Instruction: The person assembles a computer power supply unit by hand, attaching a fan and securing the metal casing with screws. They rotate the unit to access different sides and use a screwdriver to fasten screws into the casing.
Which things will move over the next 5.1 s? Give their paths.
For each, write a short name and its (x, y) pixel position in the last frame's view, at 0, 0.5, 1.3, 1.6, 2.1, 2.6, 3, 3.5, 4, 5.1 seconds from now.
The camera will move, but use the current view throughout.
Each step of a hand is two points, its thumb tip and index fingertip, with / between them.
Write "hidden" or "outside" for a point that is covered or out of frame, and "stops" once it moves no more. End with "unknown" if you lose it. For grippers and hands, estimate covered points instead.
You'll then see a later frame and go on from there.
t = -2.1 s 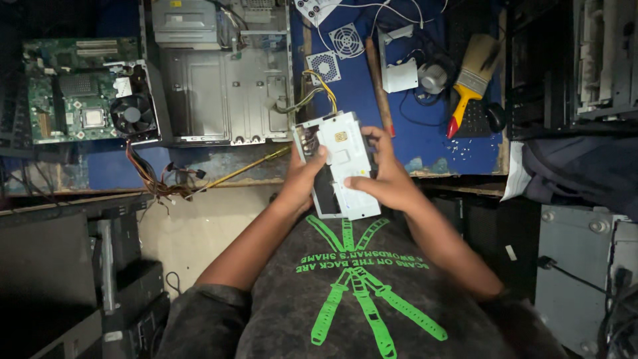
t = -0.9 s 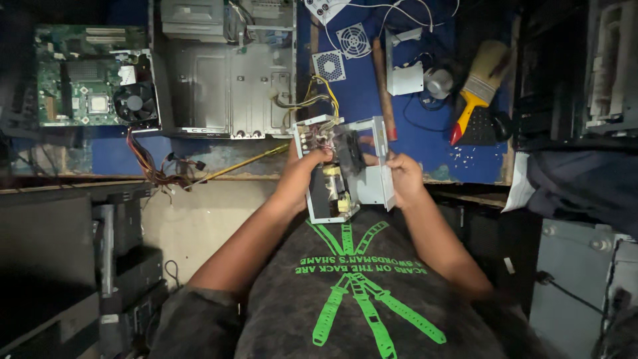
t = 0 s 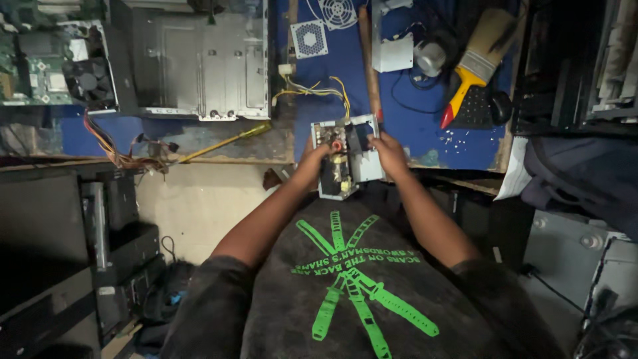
metal power supply unit with yellow wires: (333, 160) (332, 159) (334, 157) (335, 156) (341, 149) stops
left hand: (333, 145)/(332, 125) (330, 146)/(332, 130) (330, 146)/(334, 131) (332, 145)/(335, 129) (340, 136)/(327, 119) (344, 133)/(319, 118) stops
right hand: (363, 128)/(358, 128) (353, 155)/(366, 135) (364, 137)/(367, 129) (366, 140)/(367, 128) (369, 134)/(371, 127) (366, 140)/(365, 127) (359, 134)/(367, 132) (363, 146)/(363, 139) (364, 145)/(366, 146) (356, 134)/(367, 123)

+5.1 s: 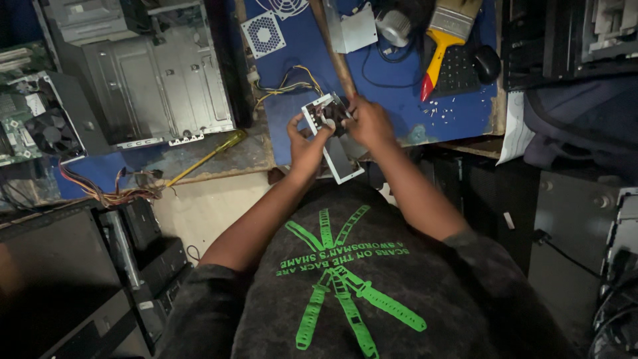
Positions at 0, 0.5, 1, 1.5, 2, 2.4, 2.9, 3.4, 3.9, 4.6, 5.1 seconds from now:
metal power supply unit with yellow wires: (333, 138) (331, 138) (325, 141) (322, 141) (328, 140) (329, 139) (324, 142) (307, 149) (299, 152) (296, 147) (299, 143)
metal power supply cover with fan: (352, 132) (349, 130) (348, 139) (347, 138) (347, 135) (347, 135) (341, 139) (330, 141) (322, 142) (322, 141) (331, 132)
left hand: (331, 124)/(303, 111) (328, 124)/(300, 111) (321, 123)/(297, 111) (317, 126)/(295, 114) (327, 125)/(299, 115) (329, 125)/(296, 115) (322, 128)/(290, 116) (306, 134)/(291, 121) (298, 136)/(278, 119) (293, 128)/(276, 112) (294, 125)/(277, 105)
right hand: (341, 122)/(350, 107) (341, 123)/(346, 98) (345, 127)/(315, 109) (348, 136)/(313, 111) (328, 123)/(320, 118) (345, 127)/(341, 109) (346, 132)/(347, 131) (336, 143)/(333, 141) (327, 154)/(323, 137) (324, 163)/(324, 140) (334, 161)/(338, 137)

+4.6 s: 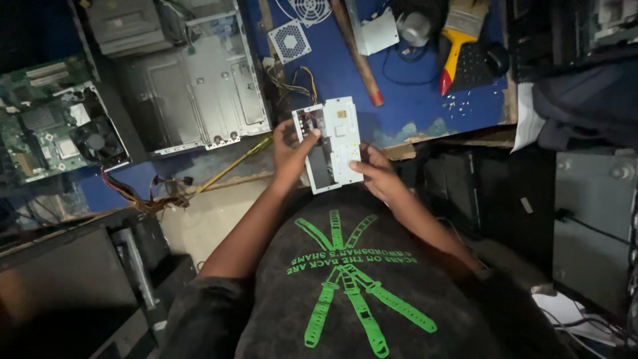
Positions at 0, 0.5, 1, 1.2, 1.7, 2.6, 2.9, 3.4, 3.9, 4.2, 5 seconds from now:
metal power supply unit with yellow wires: (318, 150) (323, 144) (322, 141) (323, 141) (324, 140) (321, 135) (323, 135) (324, 137) (324, 135) (318, 135) (265, 135)
metal power supply cover with fan: (344, 142) (353, 132) (353, 130) (349, 132) (341, 133) (346, 128) (346, 126) (341, 128) (333, 130) (324, 135) (265, 135)
left hand: (316, 131)/(296, 117) (319, 127)/(300, 109) (317, 121)/(298, 105) (320, 121)/(300, 105) (317, 116)/(300, 101) (312, 112)/(295, 99) (314, 114)/(297, 101) (316, 115)/(302, 103) (304, 112)/(307, 101) (283, 112)/(309, 100) (239, 116)/(281, 94)
right hand: (349, 162)/(345, 141) (359, 159)/(359, 137) (363, 157)/(363, 130) (360, 160)/(358, 133) (353, 160)/(351, 132) (361, 155)/(362, 126) (359, 153)/(359, 126) (355, 155)/(355, 126) (345, 162)/(358, 124) (330, 177)/(350, 125) (369, 149)/(368, 127)

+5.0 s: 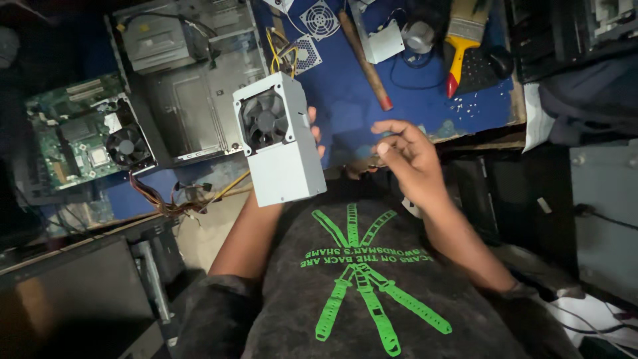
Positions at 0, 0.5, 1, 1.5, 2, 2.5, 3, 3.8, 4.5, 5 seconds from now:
metal power supply unit with yellow wires: (281, 140) (305, 140) (344, 145) (345, 143) (347, 143) (346, 143) (345, 143) (342, 155) (301, 174) (325, 125)
metal power supply cover with fan: (281, 140) (305, 140) (347, 144) (353, 143) (351, 142) (350, 143) (350, 142) (344, 155) (301, 174) (327, 128)
left hand: (257, 122)/(296, 100) (262, 118)/(306, 102) (298, 123)/(336, 106) (301, 123)/(326, 109) (306, 123)/(328, 110) (308, 123)/(335, 111) (311, 125)/(330, 112) (340, 144)/(326, 116) (284, 137)/(329, 143) (264, 121)/(334, 114)
right hand: (382, 148)/(380, 127) (342, 180)/(356, 128) (347, 171)/(371, 111) (352, 168)/(374, 116) (349, 167)/(370, 114) (350, 166)/(371, 113) (354, 165)/(377, 123) (336, 181)/(373, 122) (333, 194)/(340, 128) (350, 154)/(332, 90)

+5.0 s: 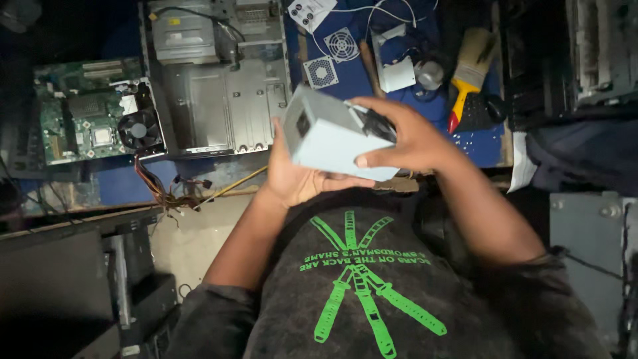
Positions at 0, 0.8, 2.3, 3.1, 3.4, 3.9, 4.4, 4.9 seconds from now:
metal power supply unit with yellow wires: (339, 137) (363, 131) (378, 145) (380, 148) (380, 148) (377, 151) (381, 149) (392, 151)
metal power supply cover with fan: (341, 140) (366, 130) (383, 144) (390, 147) (390, 147) (387, 150) (390, 149) (402, 150)
left hand: (280, 124)/(347, 129) (349, 136)/(347, 122) (367, 151)/(356, 130) (372, 158)/(357, 133) (371, 160)/(355, 135) (371, 162)/(354, 138) (374, 162)/(352, 129) (388, 197)/(366, 126)
right hand: (362, 166)/(351, 105) (381, 132)/(365, 129) (382, 141)/(380, 117) (375, 133)/(377, 104) (375, 133)/(387, 98) (374, 134)/(394, 105) (376, 137)/(401, 105) (391, 200)/(421, 105)

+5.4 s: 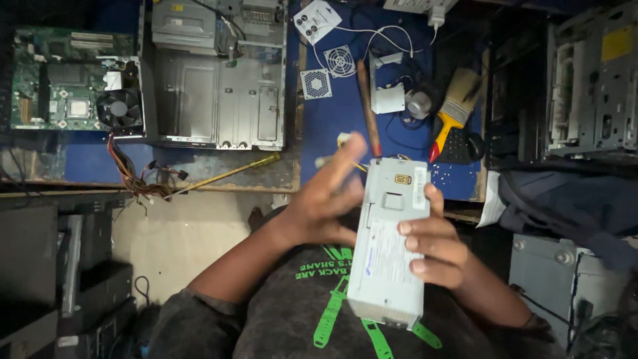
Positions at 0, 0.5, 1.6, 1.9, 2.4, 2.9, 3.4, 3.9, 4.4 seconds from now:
metal power supply unit with yellow wires: (391, 242) (356, 195) stops
metal power supply cover with fan: (393, 242) (358, 195) (361, 197) (362, 195) (360, 196) (357, 195) (360, 194) stops
left hand: (362, 242)/(358, 179) (341, 179)/(349, 129) (345, 194)/(332, 145) (342, 193)/(331, 144) (334, 185)/(326, 143) (336, 199)/(323, 146) (337, 200)/(321, 149) (339, 199)/(322, 152) (339, 204)/(325, 163)
right hand: (391, 247)/(423, 261) (352, 219)/(352, 231) (356, 178)/(371, 141) (356, 178)/(371, 140) (351, 181)/(371, 140) (342, 212)/(369, 142) (344, 210)/(371, 143) (348, 208)/(368, 144) (352, 212)/(372, 147)

